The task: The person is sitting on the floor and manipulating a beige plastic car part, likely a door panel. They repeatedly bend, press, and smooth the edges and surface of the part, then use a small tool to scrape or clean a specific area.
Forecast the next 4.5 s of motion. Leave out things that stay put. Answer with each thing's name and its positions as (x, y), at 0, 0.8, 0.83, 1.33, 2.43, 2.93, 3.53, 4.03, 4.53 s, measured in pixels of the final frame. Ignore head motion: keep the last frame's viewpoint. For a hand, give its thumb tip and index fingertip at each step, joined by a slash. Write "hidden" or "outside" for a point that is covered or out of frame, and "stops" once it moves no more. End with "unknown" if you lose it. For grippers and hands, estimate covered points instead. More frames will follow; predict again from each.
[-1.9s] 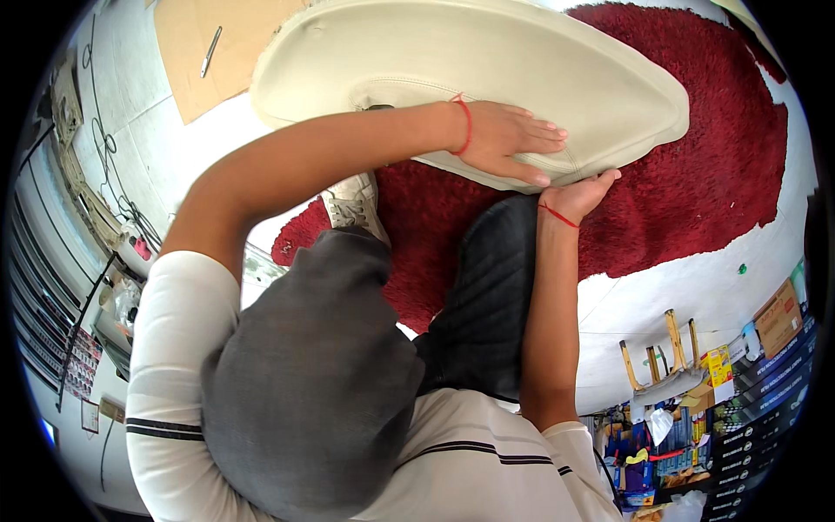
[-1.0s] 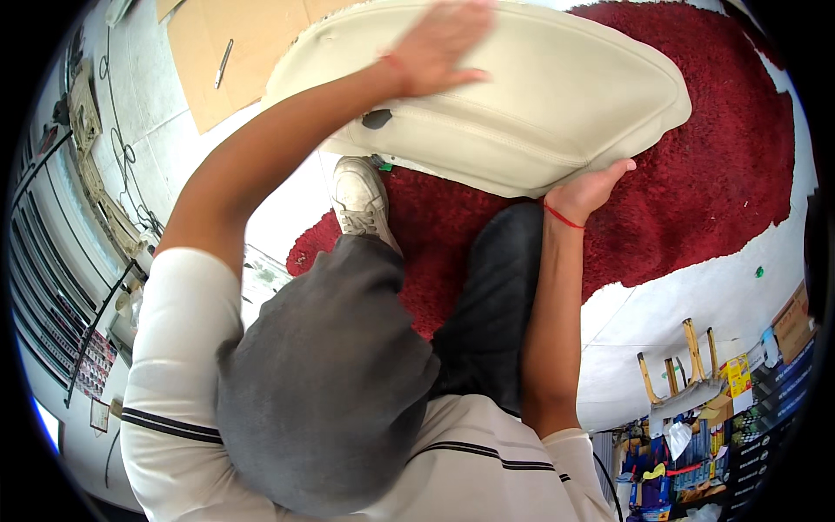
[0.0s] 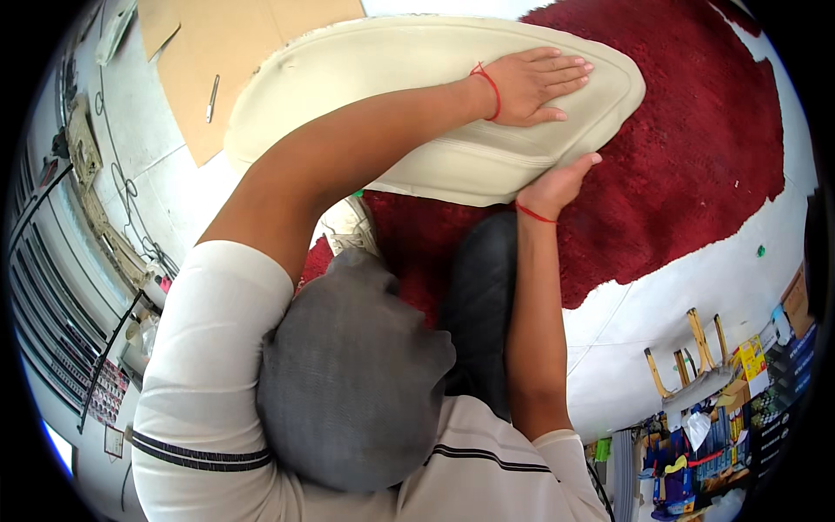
beige car door panel: (444, 104) (461, 108) (460, 107) (455, 102) (464, 100) (472, 110) (458, 113) (457, 116) (451, 111)
left hand: (556, 112)/(581, 74) (488, 92)/(513, 55) (484, 91)/(507, 53) (508, 50)/outside (528, 52)/(541, 22) (464, 130)/(501, 109) (485, 185)/(520, 148) (512, 207)/(539, 156) (508, 192)/(529, 152)
right hand: (602, 156)/(575, 129) (609, 151)/(585, 122) (606, 149)/(583, 121) (604, 144)/(579, 120) (601, 145)/(574, 122) (599, 150)/(577, 127) (602, 161)/(584, 132) (604, 158)/(584, 128) (550, 153)/(559, 137)

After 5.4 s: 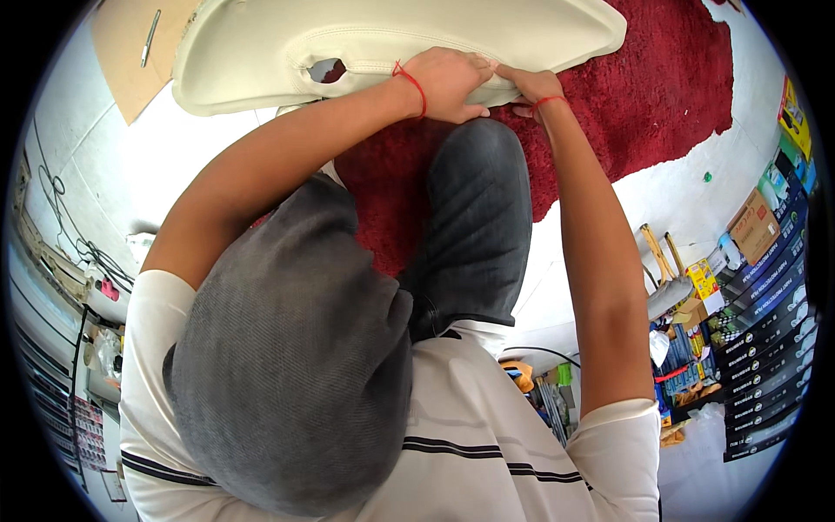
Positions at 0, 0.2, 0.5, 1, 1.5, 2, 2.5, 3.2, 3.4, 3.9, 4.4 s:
beige car door panel: (398, 37) (403, 40) (404, 46) (418, 43) (423, 41) (423, 36) (411, 35) (415, 33) (413, 32) (418, 29) (410, 34)
left hand: (482, 107)/(488, 72) (479, 115)/(495, 77) (485, 114)/(504, 79) (496, 96)/(497, 79) (406, 90)/(405, 45) (384, 80)/(379, 30) (387, 85)/(362, 32) (381, 80)/(329, 12) (385, 80)/(328, 10) (381, 73)/(333, 10) (321, 84)/(309, 19)
right hand: (496, 70)/(510, 74) (506, 77)/(507, 77) (506, 79)/(504, 78) (509, 83)/(508, 72) (531, 100)/(533, 102) (486, 99)/(481, 60) (439, 93)/(433, 38) (384, 65)/(389, 17) (478, 95)/(477, 43) (360, 60)/(361, 10) (450, 97)/(448, 50)

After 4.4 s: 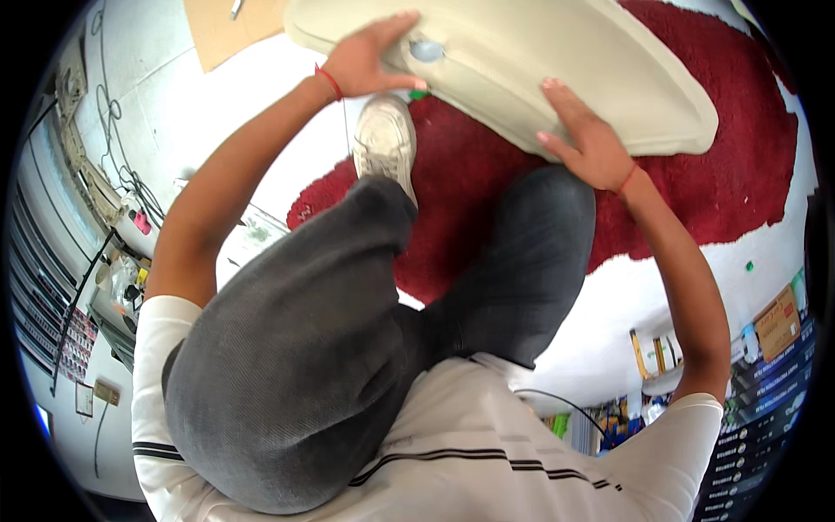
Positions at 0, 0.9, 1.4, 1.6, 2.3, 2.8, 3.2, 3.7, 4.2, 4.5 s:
beige car door panel: (515, 63) (517, 54) (545, 69) (549, 72) (542, 73) (518, 68) (529, 68) (509, 37) (497, 39) (490, 24)
left hand: (416, 88)/(417, 19) (399, 47)/(429, 19) (513, 129)/(562, 97) (537, 155)/(588, 117) (555, 156)/(597, 146) (507, 117)/(533, 91) (406, 74)/(401, 25) (422, 57)/(398, 28) (428, 37)/(407, 13) (423, 30)/(417, 10)
right hand: (541, 136)/(547, 88) (602, 130)/(621, 106) (663, 161)/(630, 121) (658, 160)/(635, 123) (651, 151)/(631, 118) (607, 143)/(603, 132) (521, 147)/(559, 112) (534, 99)/(533, 66) (476, 65)/(465, 41) (453, 44)/(439, 26)

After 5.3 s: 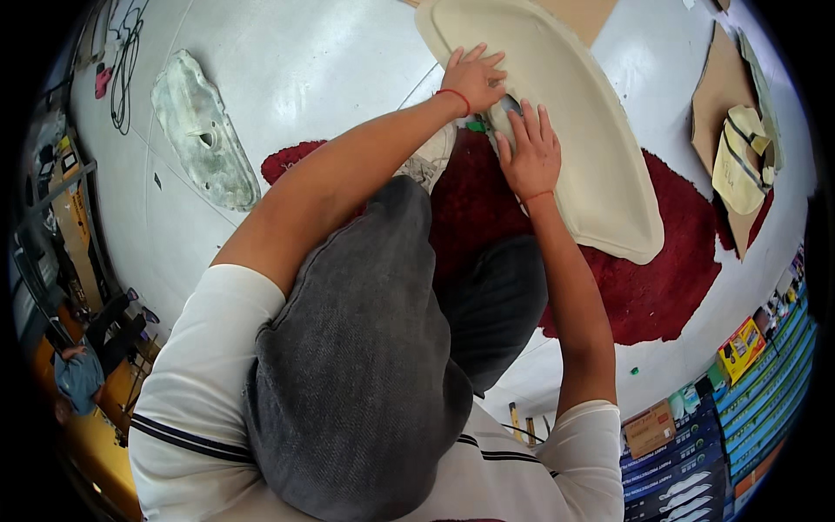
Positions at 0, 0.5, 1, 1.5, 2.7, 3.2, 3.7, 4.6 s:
beige car door panel: (551, 124) (540, 133) (539, 131) (535, 141) (542, 113) (531, 114) (542, 121) (541, 125)
left hand: (503, 88)/(504, 75) (471, 104)/(488, 81) (461, 137)/(486, 105) (469, 156)/(487, 112) (473, 70)/(471, 27) (522, 81)/(528, 44) (519, 73)/(524, 30) (509, 76)/(520, 35)
right hand: (502, 136)/(511, 113) (472, 141)/(488, 111) (506, 194)/(517, 161) (524, 193)/(545, 164) (478, 87)/(485, 59) (464, 127)/(499, 89) (468, 121)/(506, 79) (471, 129)/(502, 86)

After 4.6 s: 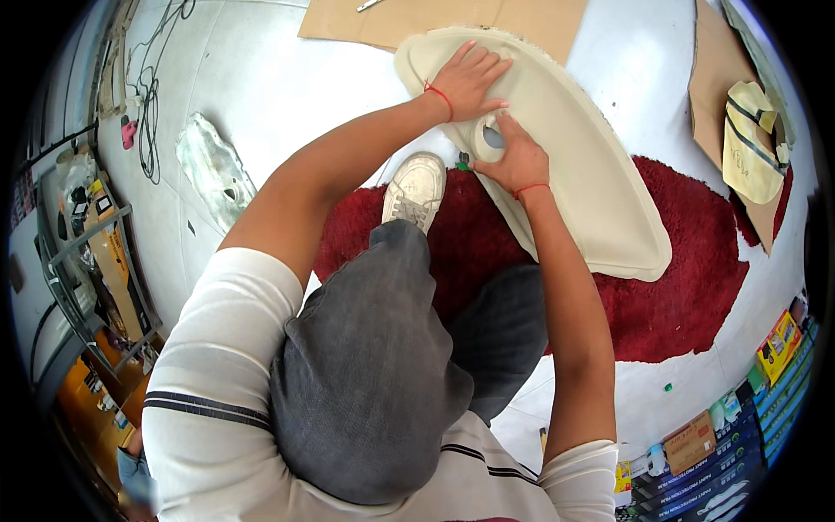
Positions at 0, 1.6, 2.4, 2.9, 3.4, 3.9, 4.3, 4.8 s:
beige car door panel: (543, 149) (538, 135) (528, 136) (540, 155) (540, 155) (540, 155) (540, 155) (546, 165)
left hand: (504, 103)/(507, 58) (383, 252)/(396, 246) (368, 267)/(385, 281) (380, 254)/(397, 272) (351, 291)/(355, 291) (358, 107)/(408, 148) (339, 248)/(351, 245) (459, 173)/(486, 134)
right hand: (474, 164)/(499, 115) (501, 48)/(529, 35) (495, 40)/(526, 41) (565, 31)/(568, 31) (517, 368)/(540, 344) (526, 386)/(543, 369) (568, 375)/(570, 364) (619, 261)/(597, 233)

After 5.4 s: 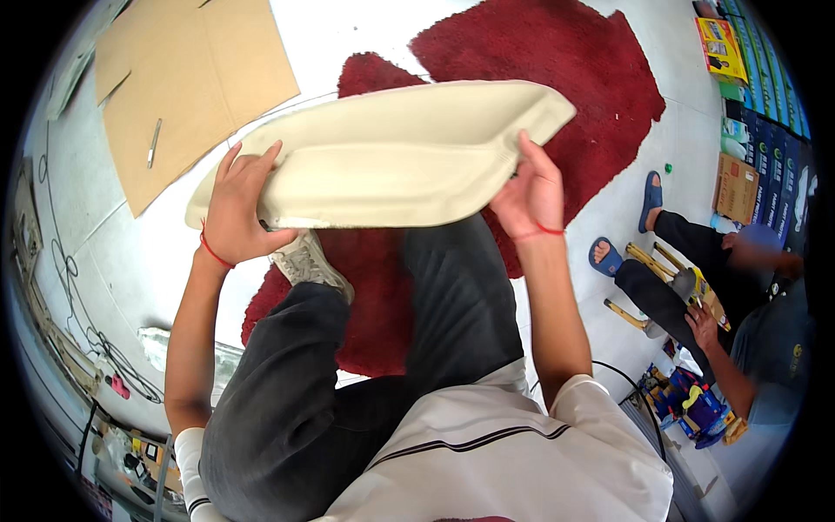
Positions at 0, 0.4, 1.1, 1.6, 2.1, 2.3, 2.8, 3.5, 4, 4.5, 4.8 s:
beige car door panel: (389, 154) (388, 112) (392, 107) (385, 113) (379, 115) (379, 115) (379, 115) (379, 115) (379, 115) (360, 122) (361, 123)
silver utility knife: (154, 142) (154, 142) (154, 142) (154, 142) (154, 142) (154, 142) (154, 142) (256, 118) (342, 102) (306, 105) (292, 94)
left hand: (293, 227)/(282, 150) (296, 92)/(296, 69) (324, 54)/(319, 59) (280, 60)/(284, 66) (243, 123)/(259, 128) (286, 198)/(291, 198) (157, 163)/(146, 156) (261, 129)/(266, 133) (330, 97)/(330, 93) (305, 86)/(310, 80) (312, 105)/(312, 97)
right hand: (531, 130)/(497, 118) (569, 153)/(537, 143) (453, 212)/(452, 206) (452, 207)/(452, 204) (415, 159)/(429, 177) (401, 173)/(417, 181) (394, 185)/(403, 184) (308, 161)/(309, 142) (402, 123)/(403, 125) (378, 114)/(364, 125) (369, 87)/(368, 86)

